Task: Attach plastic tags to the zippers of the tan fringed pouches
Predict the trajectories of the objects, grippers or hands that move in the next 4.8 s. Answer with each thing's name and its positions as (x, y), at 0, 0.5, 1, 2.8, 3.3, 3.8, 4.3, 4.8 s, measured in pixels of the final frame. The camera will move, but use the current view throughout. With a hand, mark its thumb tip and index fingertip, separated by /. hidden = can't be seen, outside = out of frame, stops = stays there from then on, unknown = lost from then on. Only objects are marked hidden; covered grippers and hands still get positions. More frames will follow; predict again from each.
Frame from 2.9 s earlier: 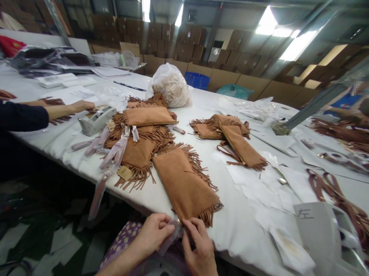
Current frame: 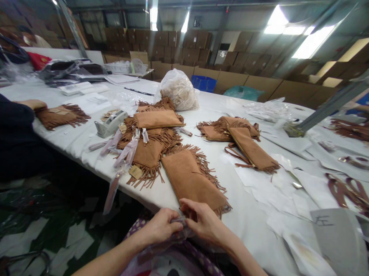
piece of clear tape: hidden hidden hidden hidden outside (221, 246) (180, 222) (180, 222)
right hand: (188, 219)/(178, 208) (185, 219)/(173, 209) (190, 227)/(170, 205) outside outside (215, 246)/(211, 253) (181, 219)/(183, 235) (182, 218)/(184, 237)

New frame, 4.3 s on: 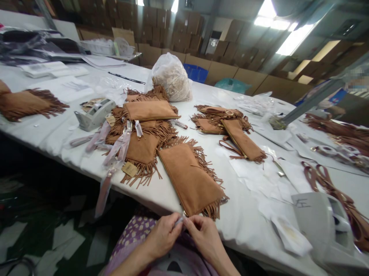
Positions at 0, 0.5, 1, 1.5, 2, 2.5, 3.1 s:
left hand: (182, 222)/(181, 229) (182, 217)/(179, 228) (180, 212)/(178, 221) (184, 214)/(180, 223) (187, 212)/(180, 216) (188, 213)/(179, 217) (194, 213)/(182, 209)
right hand: (184, 216)/(185, 231) (184, 214)/(187, 233) (184, 216)/(182, 230) (184, 217)/(184, 232) (186, 221)/(189, 216) (192, 229)/(190, 215) (189, 216)/(188, 202)

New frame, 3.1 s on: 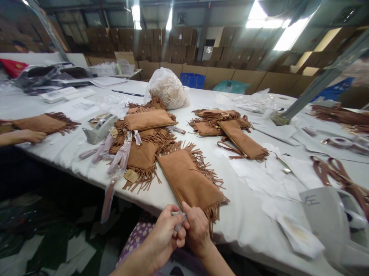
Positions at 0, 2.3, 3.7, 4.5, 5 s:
tan fringed suede pouch: (189, 181) (141, 111) stops
tan fringed suede pouch: (242, 140) (242, 140) (231, 104) (178, 176) (177, 178)
clear plastic strap sleeve: (178, 222) (123, 134) stops
left hand: (187, 211)/(178, 209) (170, 175)/(172, 169) unknown
right hand: (185, 216)/(182, 202) (257, 182)/(257, 179) (293, 104)/(275, 97) (238, 220)/(227, 229) (214, 264)/(206, 258)

